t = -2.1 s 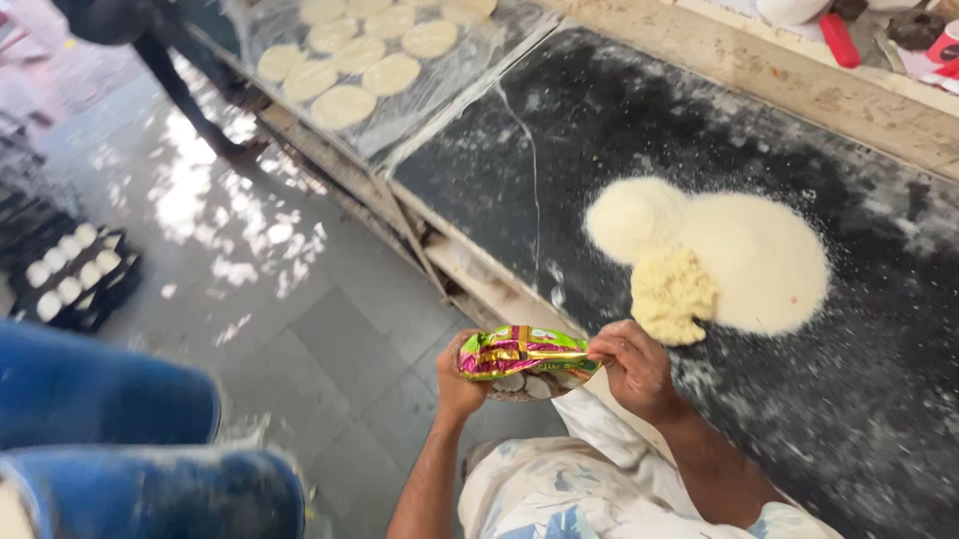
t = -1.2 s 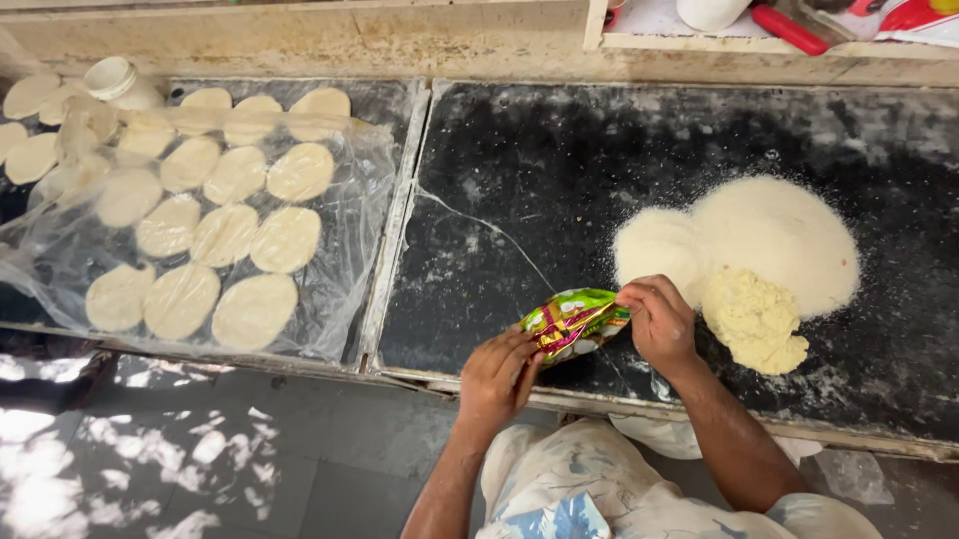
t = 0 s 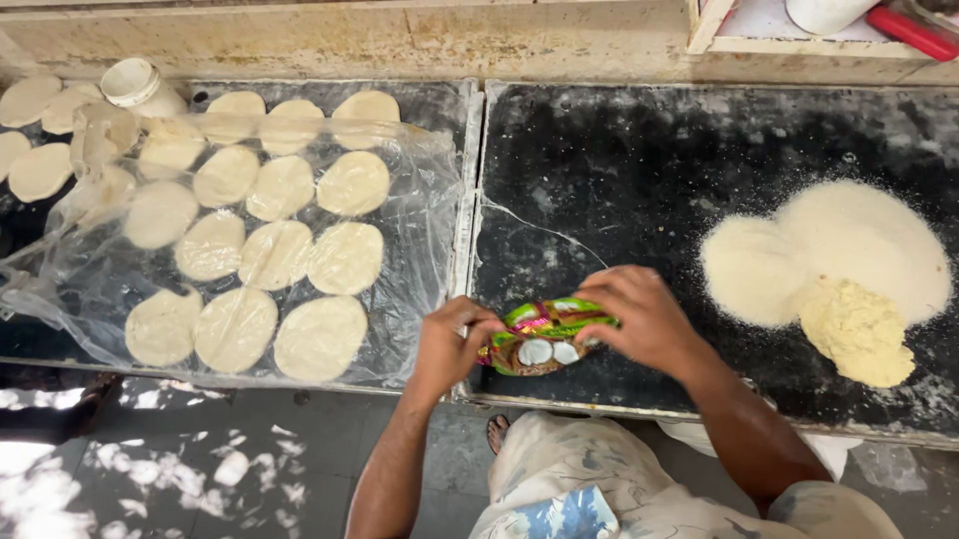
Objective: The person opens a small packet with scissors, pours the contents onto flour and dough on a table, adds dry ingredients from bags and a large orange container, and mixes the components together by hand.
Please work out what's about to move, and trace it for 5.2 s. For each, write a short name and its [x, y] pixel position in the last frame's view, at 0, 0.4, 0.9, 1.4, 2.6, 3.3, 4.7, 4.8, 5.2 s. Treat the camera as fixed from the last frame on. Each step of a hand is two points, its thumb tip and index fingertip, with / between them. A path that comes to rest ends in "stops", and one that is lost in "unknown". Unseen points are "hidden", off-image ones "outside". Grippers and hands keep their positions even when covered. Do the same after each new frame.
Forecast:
green desiccated coconut packet: [545, 335] [539, 325] [544, 272] [544, 274] [567, 286] [555, 292] [535, 300] stops
red-handled scissors: hidden hidden hidden outside [652, 334] [646, 336] [546, 277] [546, 278] [537, 284]
left hand: [498, 322]/[494, 317] [516, 309]/[507, 309] [499, 278]/[494, 276] [497, 293]/[496, 281] [535, 279]/[522, 284] [521, 273]/[512, 271] [503, 280]/[499, 280] [502, 285]/[502, 281] [509, 277]/[508, 278]
right hand: [584, 337]/[583, 300] [554, 303]/[545, 291] [517, 104]/[525, 93] outside [667, 362]/[680, 334] [668, 364]/[669, 351] [589, 286]/[589, 259] [587, 284]/[586, 258] [571, 298]/[575, 263]

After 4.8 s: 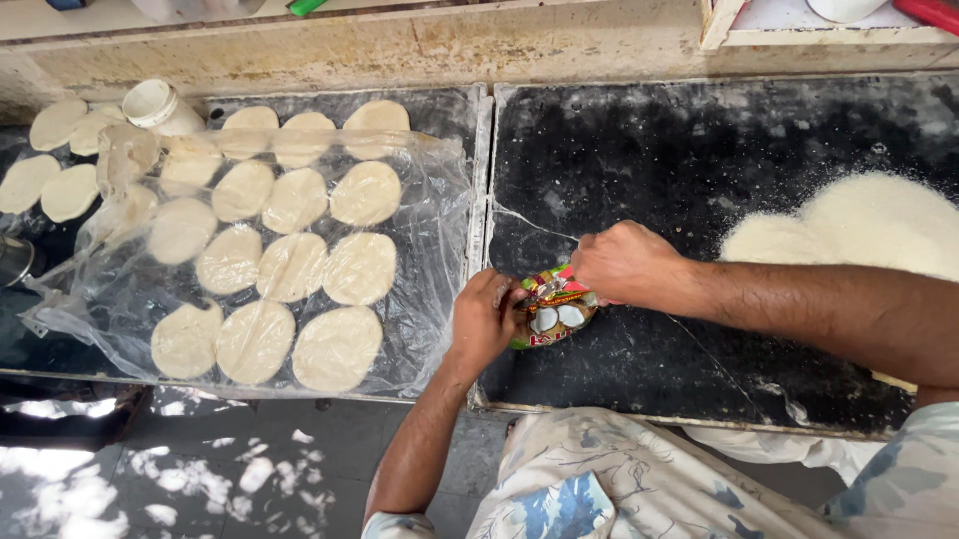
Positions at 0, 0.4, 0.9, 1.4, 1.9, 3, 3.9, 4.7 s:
green desiccated coconut packet: [551, 310] [547, 310] [542, 319] [533, 311] [517, 303] [543, 290] [559, 294] [651, 349]
red-handled scissors: [562, 286] [553, 293] [548, 310] [533, 308] [515, 296] [561, 238] [639, 289] [650, 288]
left hand: [516, 295]/[516, 291] [524, 287]/[522, 288] [521, 291]/[523, 291] [512, 283]/[512, 283] [469, 271]/[470, 274] [514, 303]/[485, 268] [504, 293]/[506, 289] [606, 275]/[616, 281]
right hand: [604, 291]/[602, 264] [589, 305]/[592, 270] [570, 329]/[571, 281] [557, 310]/[553, 277] [520, 306]/[538, 276] [561, 277]/[570, 231] [654, 321]/[665, 296] [673, 370]/[681, 356]

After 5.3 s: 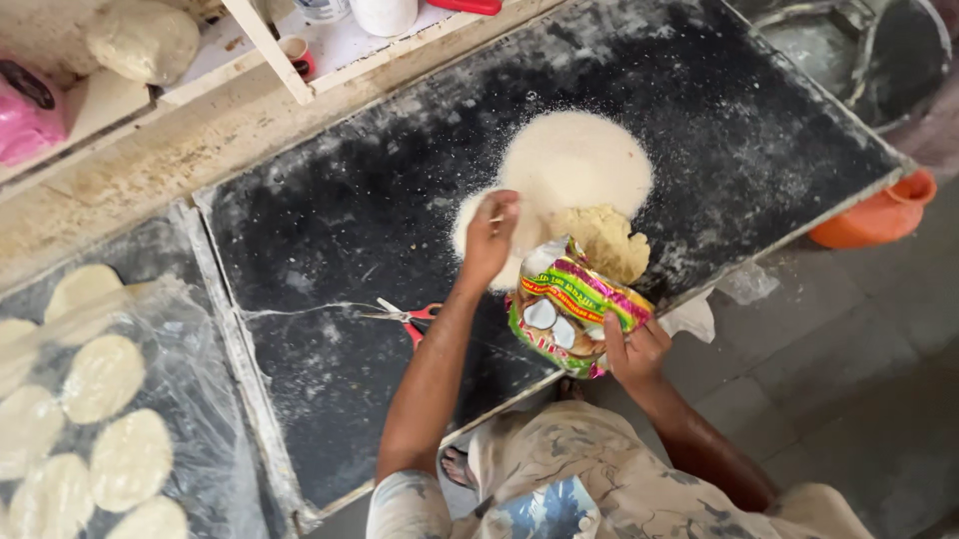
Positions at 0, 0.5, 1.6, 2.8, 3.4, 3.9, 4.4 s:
left hand: [516, 208]/[518, 199] [512, 257]/[512, 248] [534, 305]/[524, 281] [522, 289]/[525, 276] [532, 290]/[522, 273] [525, 312]/[527, 309] [536, 318]/[529, 311]
right hand: [607, 314]/[613, 304] [615, 284]/[607, 250] [564, 282]/[530, 272] [540, 272]/[537, 262] [545, 272]/[541, 271] [552, 291]/[557, 293] [567, 298]/[562, 295]

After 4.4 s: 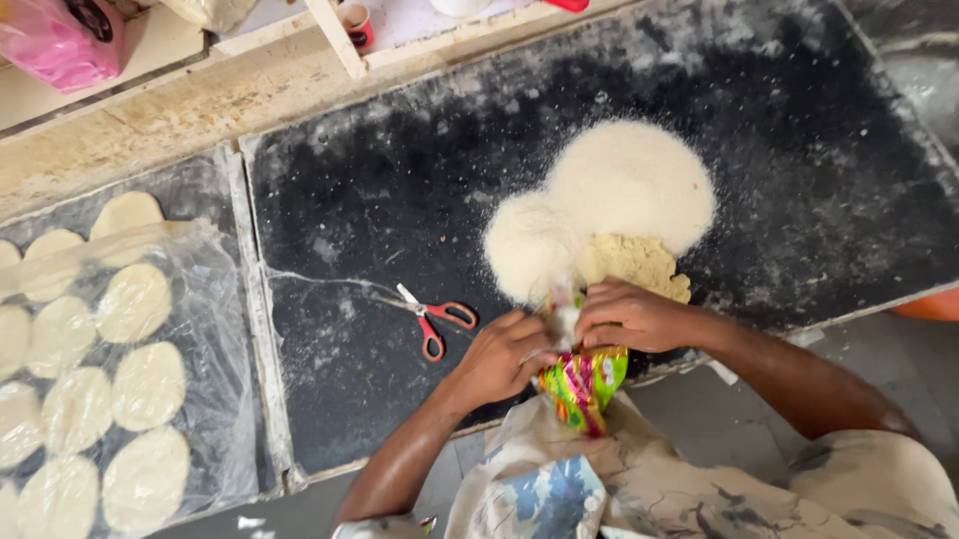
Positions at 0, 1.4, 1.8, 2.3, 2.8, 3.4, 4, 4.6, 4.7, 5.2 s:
green desiccated coconut packet: [580, 374] [562, 356] [560, 352] [586, 325] [598, 252] [578, 235] [581, 225] [618, 219] [631, 225] [641, 258]
left hand: [548, 366]/[542, 357] [529, 382]/[537, 281] [518, 385]/[562, 286] [558, 374]/[567, 281] [560, 258]/[576, 243] [531, 225]/[558, 219] [566, 224]/[569, 204] [582, 227]/[583, 208] [583, 224]/[591, 211] [608, 263]/[615, 251]
right hand: [586, 354]/[581, 349] [573, 397]/[570, 341] [553, 434]/[570, 363] [604, 317]/[608, 290] [545, 165]/[552, 174] [539, 164]/[542, 175] [539, 181]/[527, 153] [614, 136]/[602, 130] [617, 145]/[605, 140] [645, 202]/[634, 181]

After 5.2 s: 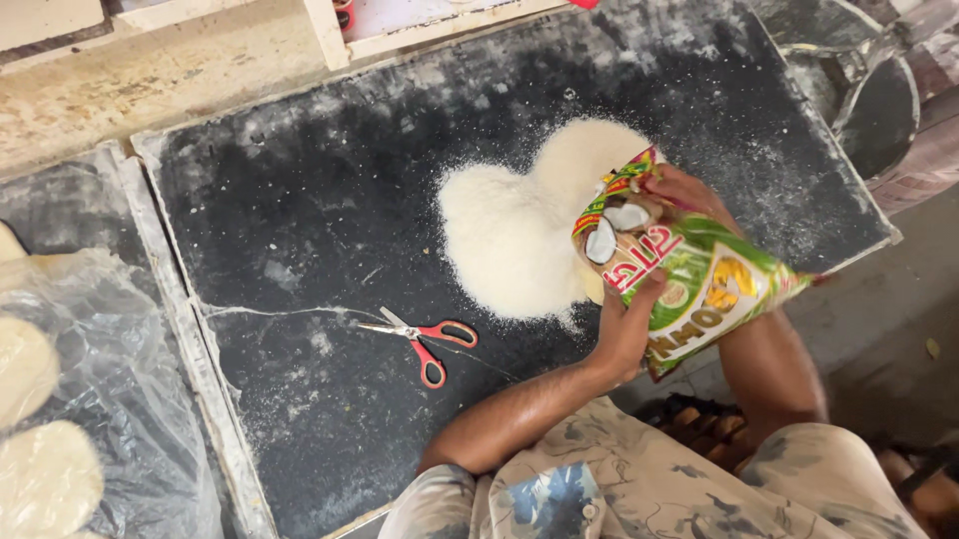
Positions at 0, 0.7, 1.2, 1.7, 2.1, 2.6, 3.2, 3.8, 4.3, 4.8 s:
green desiccated coconut packet: [679, 266] [684, 284] [710, 236] [628, 149] [633, 143] [647, 141] [654, 138] [659, 143] [661, 162] [667, 188]
left hand: [659, 276]/[649, 260] [669, 298]/[649, 270] [707, 306]/[651, 207] [593, 156]/[608, 160] [592, 147]/[613, 146] [627, 157]/[635, 156] [620, 150]/[636, 155] [656, 162]/[655, 159] [661, 178]/[655, 176] [646, 196]/[653, 196]
right hand: [674, 210]/[658, 187] [684, 205]/[667, 198] [750, 150]/[735, 135] [617, 74]/[604, 76] [615, 74]/[605, 76] [623, 73]/[615, 76] [630, 70]/[627, 76] [633, 77]/[626, 78] [640, 89]/[626, 88] [680, 98]/[635, 100]

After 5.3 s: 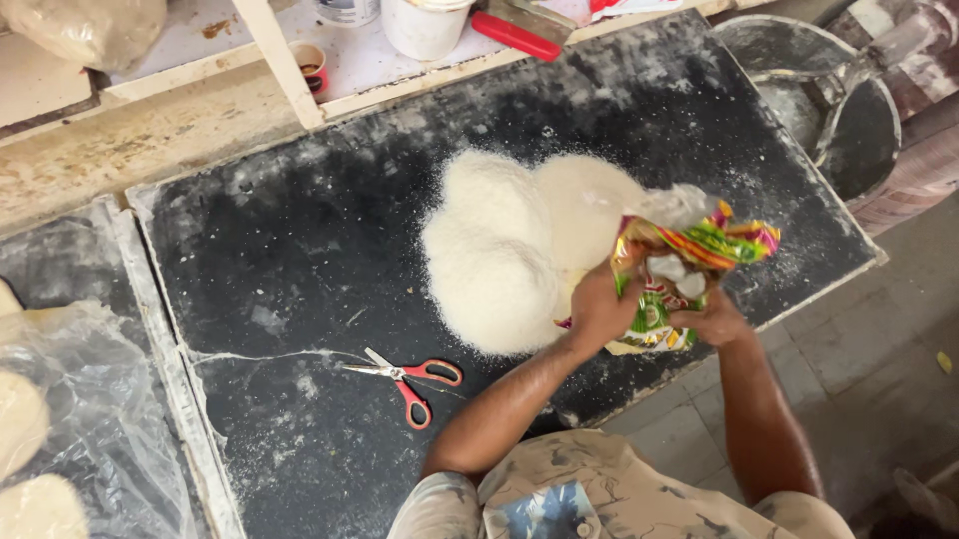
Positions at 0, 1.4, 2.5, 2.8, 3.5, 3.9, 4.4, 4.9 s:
green desiccated coconut packet: [677, 274] [933, 238] [911, 368] outside outside outside outside outside
left hand: [639, 279]/[639, 247] [795, 136]/[792, 134] [784, 370]/[783, 334] [883, 389]/[875, 350] [882, 287]/[877, 273] [926, 232]/[914, 216] [950, 198]/[935, 193] outside
right hand: [673, 313]/[670, 259] [806, 277]/[778, 179] [768, 377]/[781, 348] [903, 413]/[916, 401] outside outside/[957, 206] outside [929, 125]/[918, 119]

